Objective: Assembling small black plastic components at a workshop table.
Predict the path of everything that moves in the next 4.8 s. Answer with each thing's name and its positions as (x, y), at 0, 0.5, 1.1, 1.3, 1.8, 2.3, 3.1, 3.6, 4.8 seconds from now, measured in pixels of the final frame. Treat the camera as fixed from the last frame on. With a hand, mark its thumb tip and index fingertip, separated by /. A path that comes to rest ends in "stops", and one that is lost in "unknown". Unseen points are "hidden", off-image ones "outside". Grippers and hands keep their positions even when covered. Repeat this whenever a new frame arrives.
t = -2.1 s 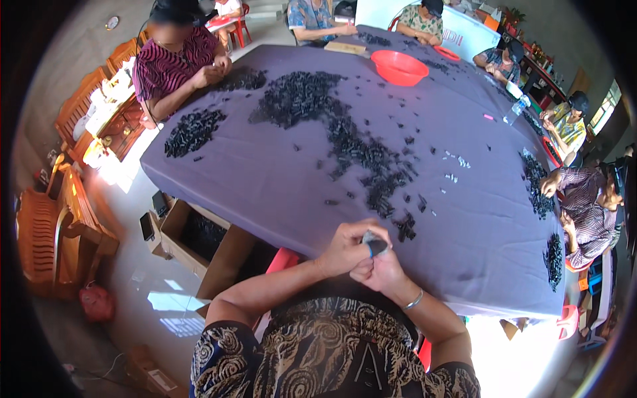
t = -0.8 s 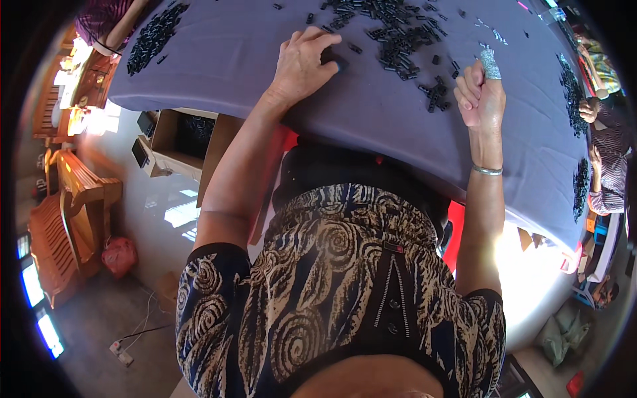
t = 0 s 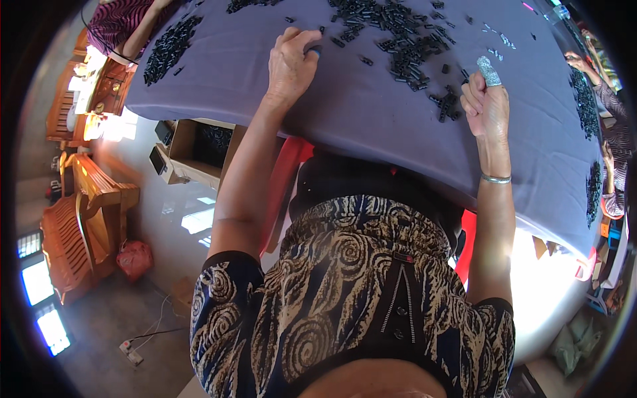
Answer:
small black plastic clip: (337, 43) (338, 44) (295, 58) hidden hidden hidden hidden hidden hidden
small black plastic clip: (321, 30) (321, 30) (321, 30) (321, 30) (297, 45) (293, 61) stops
left hand: (312, 51)/(318, 37) (326, 51)/(336, 42) (285, 38)/(291, 25) (303, 28)/(313, 15) (292, 45)/(300, 39) (302, 18)/(299, 12) (351, 35)/(364, 25) (354, 65)/(365, 55) (374, 58)/(383, 54)
right hand: (486, 64)/(483, 87) (481, 67)/(478, 89) (473, 65)/(475, 89) (474, 66)/(475, 89) (474, 69)/(473, 89) (470, 69)/(470, 88) (467, 72)/(468, 86) (476, 70)/(476, 85) (483, 67)/(481, 86)

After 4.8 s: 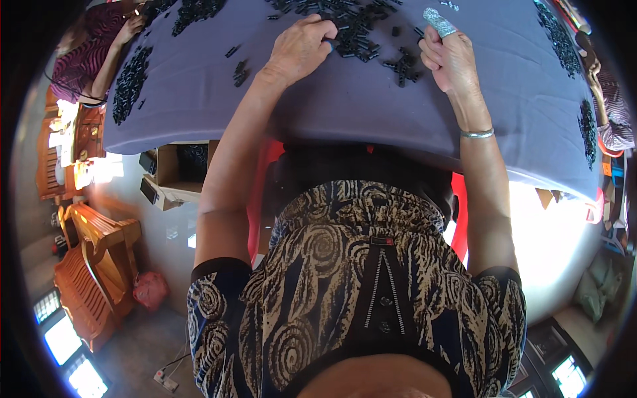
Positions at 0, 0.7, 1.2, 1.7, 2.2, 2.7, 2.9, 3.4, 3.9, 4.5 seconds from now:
small black plastic clip: hidden (375, 45) (369, 44) (369, 44) (370, 43) (370, 43) (372, 46) (371, 46) (381, 48) (357, 38)
left hand: (321, 41)/(329, 34) (355, 54)/(367, 41) (361, 51)/(362, 42) (356, 46)/(362, 37) (359, 55)/(375, 37) (358, 48)/(364, 33) (359, 53)/(368, 39) (360, 55)/(374, 39) (366, 62)/(378, 45) (346, 47)/(358, 31)
right hand: (435, 20)/(437, 41) (385, 42)/(385, 54) (375, 48)/(371, 60) (370, 54)/(364, 61) (376, 49)/(378, 53) (441, 38)/(443, 34) (437, 46)/(440, 41) (435, 45)/(439, 42) (389, 43)/(386, 34) (427, 29)/(426, 19)

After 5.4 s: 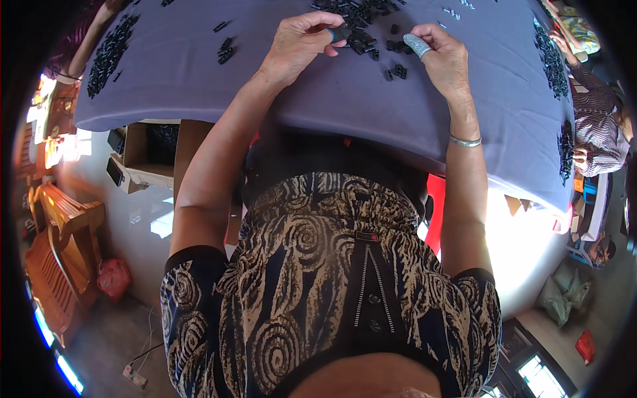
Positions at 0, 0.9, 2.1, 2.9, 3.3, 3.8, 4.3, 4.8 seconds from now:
small black plastic clip: (345, 25) (333, 12) (323, 8) stops
left hand: (329, 34)/(344, 21) (317, 23)/(330, 7) (313, 16)/(318, 6) (305, 14)/(310, 3) (305, 14)/(311, 3) unknown
right hand: (410, 39)/(412, 33) (453, 39)/(452, 31) (387, 36)/(380, 25) (360, 26)/(351, 20) (396, 26)/(387, 16) (395, 26)/(386, 14) (383, 23)/(373, 12) (351, 27)/(339, 25)

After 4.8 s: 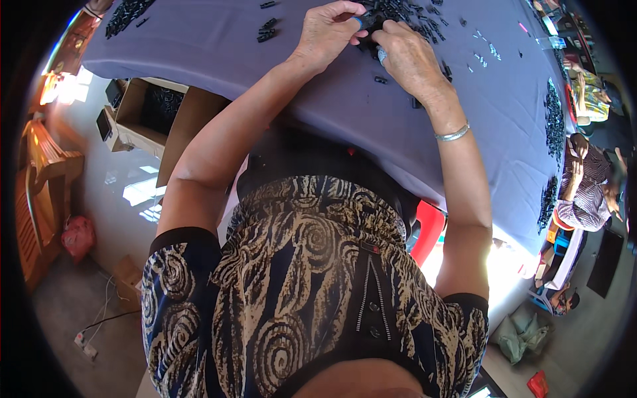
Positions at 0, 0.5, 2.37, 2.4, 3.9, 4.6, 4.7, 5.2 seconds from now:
small black plastic clip: (369, 15) (371, 15) (394, 38) (394, 38) hidden hidden (409, 53) outside
left hand: (356, 20)/(364, 13) (358, 22)/(366, 14) (376, 44)/(391, 33) (376, 45)/(391, 34) (404, 60)/(424, 46) (413, 66)/(432, 52) (417, 66)/(431, 41) (344, 0)/outside
right hand: (391, 46)/(380, 40) (386, 42)/(382, 35) (405, 37)/(401, 30) (404, 38)/(400, 30) (410, 40)/(383, 47) (428, 45)/(395, 51) (433, 44)/(401, 42) (444, 43)/(450, 74)

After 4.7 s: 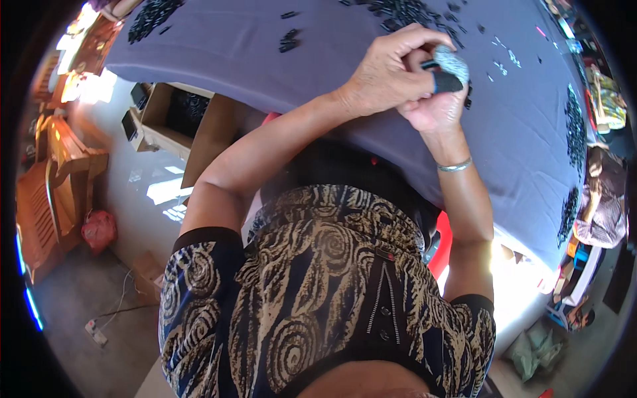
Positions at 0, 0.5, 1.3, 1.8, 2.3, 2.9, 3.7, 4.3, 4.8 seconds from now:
small black plastic clip: (429, 65) (367, 8) hidden hidden hidden hidden hidden hidden hidden
small black plastic clip: hidden hidden hidden (403, 53) (415, 57) (413, 56) (405, 53) (383, 54) (444, 77)
left hand: (437, 78)/(449, 51) (363, 12)/(377, 5) (320, 21)/(331, 12) (383, 54)/(405, 42) (394, 63)/(419, 49) (388, 61)/(411, 49) (393, 58)/(408, 49) (380, 61)/(388, 48) (418, 77)/(447, 56)
right hand: (452, 54)/(420, 53) (463, 53)/(470, 85) (437, 70)/(432, 62) (420, 66)/(422, 60) (419, 62)/(421, 56) (417, 67)/(420, 52) (504, 79)/(505, 74) (492, 77)/(491, 75) (462, 80)/(453, 73)

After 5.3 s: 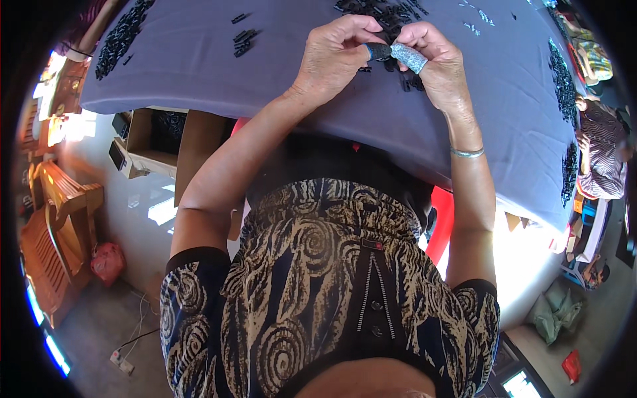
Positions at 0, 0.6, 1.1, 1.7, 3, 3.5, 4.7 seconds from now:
right hand: (396, 49)/(398, 41) (403, 46)/(407, 37) (416, 36)/(404, 30) (402, 48)/(391, 48) (425, 38)/(415, 34) (444, 37)/(433, 30) (432, 42)/(424, 38)

